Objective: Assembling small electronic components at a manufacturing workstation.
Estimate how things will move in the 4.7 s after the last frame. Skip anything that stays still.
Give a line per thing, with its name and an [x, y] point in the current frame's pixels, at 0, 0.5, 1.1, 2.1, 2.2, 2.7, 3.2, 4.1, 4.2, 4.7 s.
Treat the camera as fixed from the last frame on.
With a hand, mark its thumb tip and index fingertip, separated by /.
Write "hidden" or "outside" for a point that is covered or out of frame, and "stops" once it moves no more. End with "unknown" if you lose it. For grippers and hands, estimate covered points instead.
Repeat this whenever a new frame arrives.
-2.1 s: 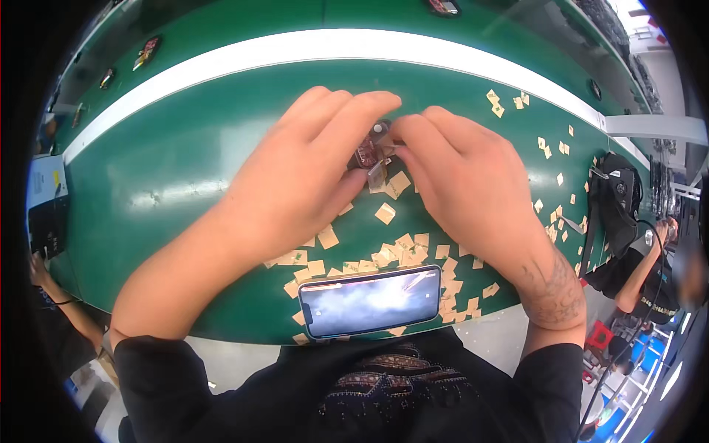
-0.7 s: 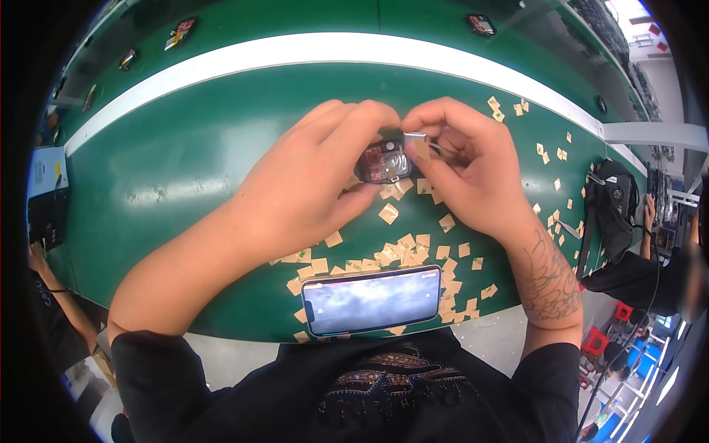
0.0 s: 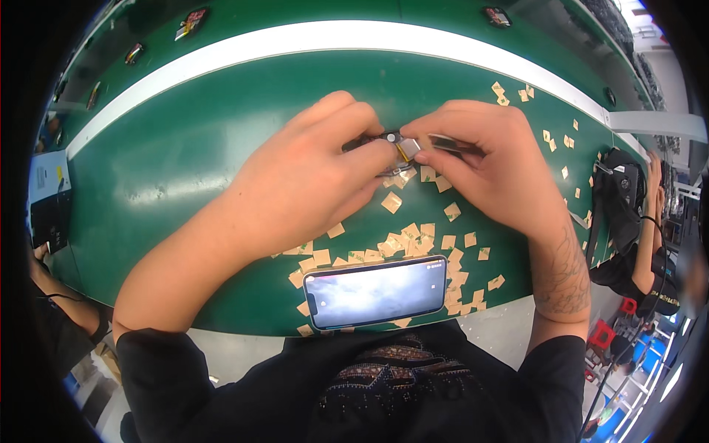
metal tweezers: [452, 144] [447, 153] [442, 160] [446, 175] [453, 183] [462, 170] [445, 147] hidden hidden hidden
small black module with red circuit board: [390, 154] [391, 160] [388, 162] [397, 153] [394, 155] [398, 157] [410, 162] outside outside outside
small black module with red circuit board: [193, 21] [193, 21] [193, 21] [193, 21] [193, 21] [193, 21] [193, 21] outside outside outside
left hand: [362, 179]/[387, 158] [366, 179]/[386, 146] [367, 183]/[389, 157] [367, 174]/[389, 128] [367, 178]/[385, 131] [369, 183]/[388, 148] [371, 181]/[393, 153] outside outside [325, 1]/outside
right hand: [425, 152]/[413, 133] [414, 159]/[405, 139] [415, 155]/[406, 143] [428, 167]/[408, 126] [432, 174]/[409, 128] [437, 178]/[420, 143] [417, 148]/[415, 125] [460, 83]/[455, 70] [452, 86]/[447, 77] [459, 77]/[445, 62]

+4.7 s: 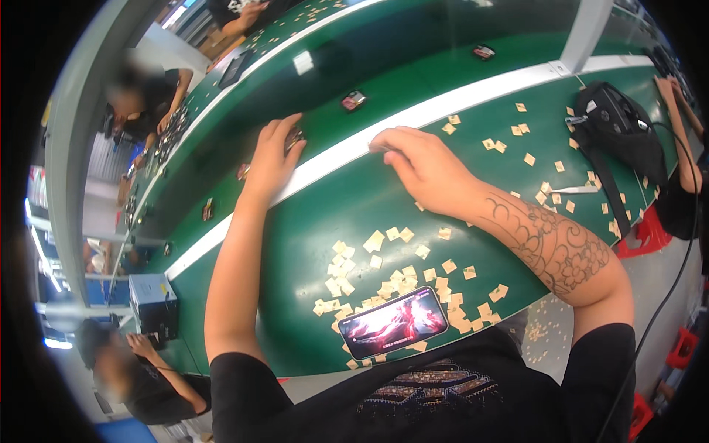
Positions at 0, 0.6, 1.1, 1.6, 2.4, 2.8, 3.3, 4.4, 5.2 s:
metal tweezers: hidden hidden hidden [402, 209] [391, 200] [395, 190] [384, 187] [409, 129] [389, 144]
small black module with red circuit board: [292, 140] [346, 197] [332, 210] [329, 216] [340, 216] [341, 217] [341, 218] [354, 121] [363, 101]
small black module with red circuit board: [244, 172] [244, 172] [244, 172] [244, 172] hidden hidden hidden hidden [309, 110]
left hand: [302, 142]/[299, 119] [360, 226]/[358, 181] [359, 224]/[351, 191] [363, 223]/[351, 182] [363, 231]/[359, 212] [364, 230]/[353, 200] [367, 231]/[350, 196] [355, 129]/[349, 115] [317, 123]/[314, 98]
right hand: [389, 155]/[376, 151] [387, 177]/[376, 175] [390, 203]/[375, 199] [384, 207]/[368, 197] [380, 201]/[360, 194] [383, 206]/[374, 196] [377, 203]/[374, 201] [381, 149]/[382, 130] [380, 151]/[384, 153]

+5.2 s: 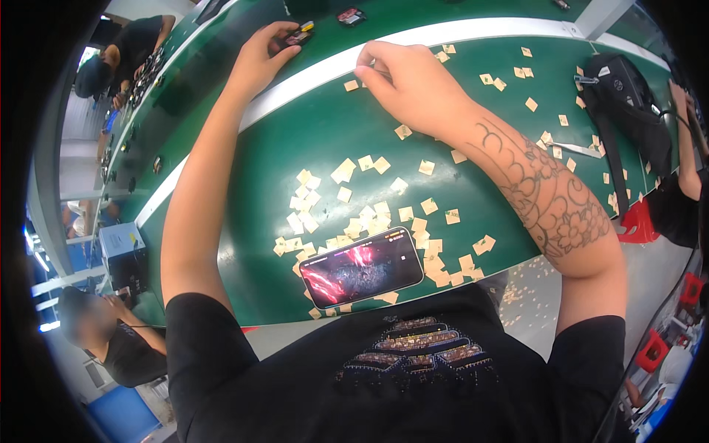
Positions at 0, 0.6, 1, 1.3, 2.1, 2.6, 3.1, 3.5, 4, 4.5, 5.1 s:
metal tweezers: [373, 69] [355, 115] [342, 149] [351, 143] [370, 130] [377, 124] [369, 133] [368, 134] [367, 139] [370, 135] [370, 97]
small black module with red circuit board: [290, 39] [330, 146] [318, 154] [323, 151] [334, 156] [340, 151] [336, 159] [335, 159] [337, 155] [335, 151] [304, 96]
left hand: [298, 50]/[297, 25] [323, 170]/[322, 121] [323, 173]/[321, 127] [323, 174]/[322, 128] [324, 177]/[324, 137] [325, 177]/[332, 154] [325, 179]/[322, 151] [324, 176]/[321, 146] [323, 176]/[321, 145] [328, 161]/[327, 138] [292, 105]/[287, 90]
right hand: [362, 74]/[367, 78] [365, 143]/[348, 139] [363, 153]/[346, 144] [363, 154]/[349, 142] [355, 143]/[344, 126] [361, 142]/[350, 129] [354, 147]/[336, 134] [351, 148]/[341, 139] [348, 139]/[340, 128] [354, 144]/[344, 133] [345, 107]/[350, 93]

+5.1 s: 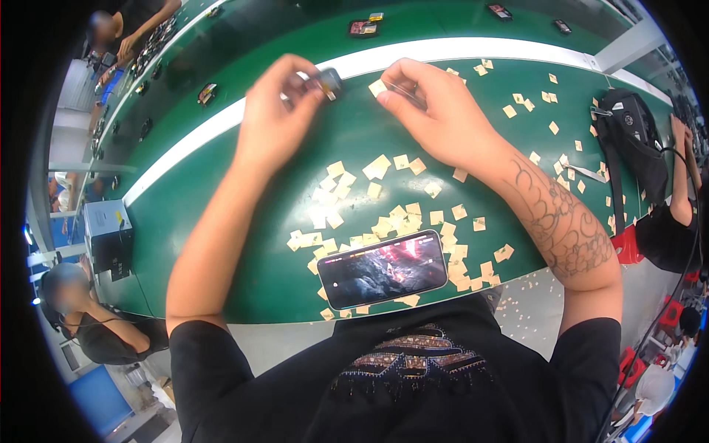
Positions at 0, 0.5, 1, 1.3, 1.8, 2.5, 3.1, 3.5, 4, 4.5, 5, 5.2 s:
metal tweezers: [407, 94] [405, 105] hidden hidden hidden [401, 131] [402, 131] [406, 129] [401, 138] stops
small black module with red circuit board: [363, 28] [373, 26] [385, 45] [346, 145] [341, 156] [340, 156] [347, 155] [350, 156] [342, 158] stops
left hand: [316, 90]/[312, 74] [370, 40]/[374, 7] [390, 60]/[400, 22] [359, 172]/[369, 104] [350, 179]/[367, 110] [353, 178]/[357, 111] [347, 178]/[354, 151] [353, 181]/[356, 155] [354, 183]/[350, 146] stops
right hand: [380, 100]/[385, 87] [387, 104]/[396, 104] [395, 81]/[386, 75] [388, 136]/[374, 127] [388, 162]/[373, 152] [388, 143]/[377, 130] [385, 145]/[373, 131] [388, 146]/[373, 132] [377, 159]/[372, 144] [379, 157]/[368, 138] stops

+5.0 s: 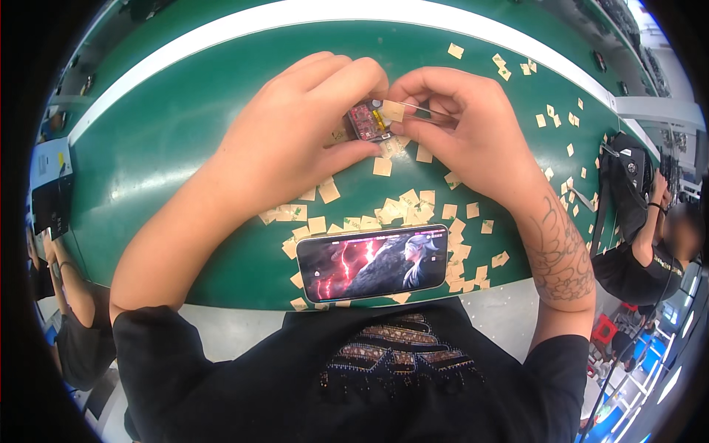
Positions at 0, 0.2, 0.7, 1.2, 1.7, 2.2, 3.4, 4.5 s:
metal tweezers: [432, 115] [431, 115] [429, 116] [431, 113] [434, 97] hidden hidden hidden
small black module with red circuit board: [369, 121] [368, 121] [371, 123] [375, 123] [372, 119] [377, 107] hidden hidden
small black module with red circuit board: hidden hidden hidden hidden hidden hidden outside [367, 93]
left hand: [363, 146]/[371, 96] [363, 145]/[373, 96] [363, 148]/[374, 97] [366, 146]/[377, 95] [366, 143]/[379, 95] [373, 120]/[379, 96] outside [348, 130]/[372, 80]
right hand: [396, 127]/[394, 101] [400, 127]/[392, 101] [400, 125]/[396, 102] [403, 123]/[402, 107] [397, 107]/[398, 84] [390, 116]/[396, 101] [443, 60]/[443, 65] [422, 131]/[412, 113]

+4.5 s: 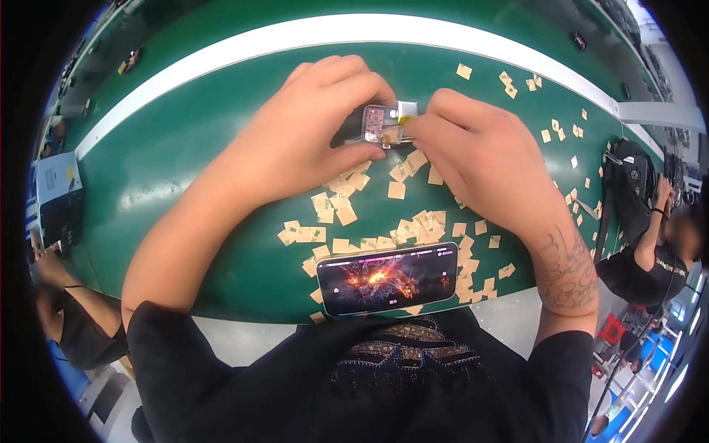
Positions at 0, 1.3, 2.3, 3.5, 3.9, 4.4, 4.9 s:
metal tweezers: hidden [446, 126] [444, 132] [445, 115] [492, 66] [476, 74] hidden
small black module with red circuit board: [382, 124] [388, 129] [390, 138] [380, 123] outside outside hidden
small black module with red circuit board: hidden hidden hidden outside outside [404, 6] [412, 49]
left hand: [361, 151]/[385, 104] [372, 151]/[391, 110] [375, 160]/[390, 127] [382, 139]/[389, 101] outside outside [385, 66]/[401, 42]
right hand: [432, 153]/[423, 136] [418, 129]/[416, 103] [419, 140]/[411, 118] [409, 127]/[402, 111] [466, 58]/[475, 42] [460, 66]/[458, 72] [464, 66]/[454, 62]

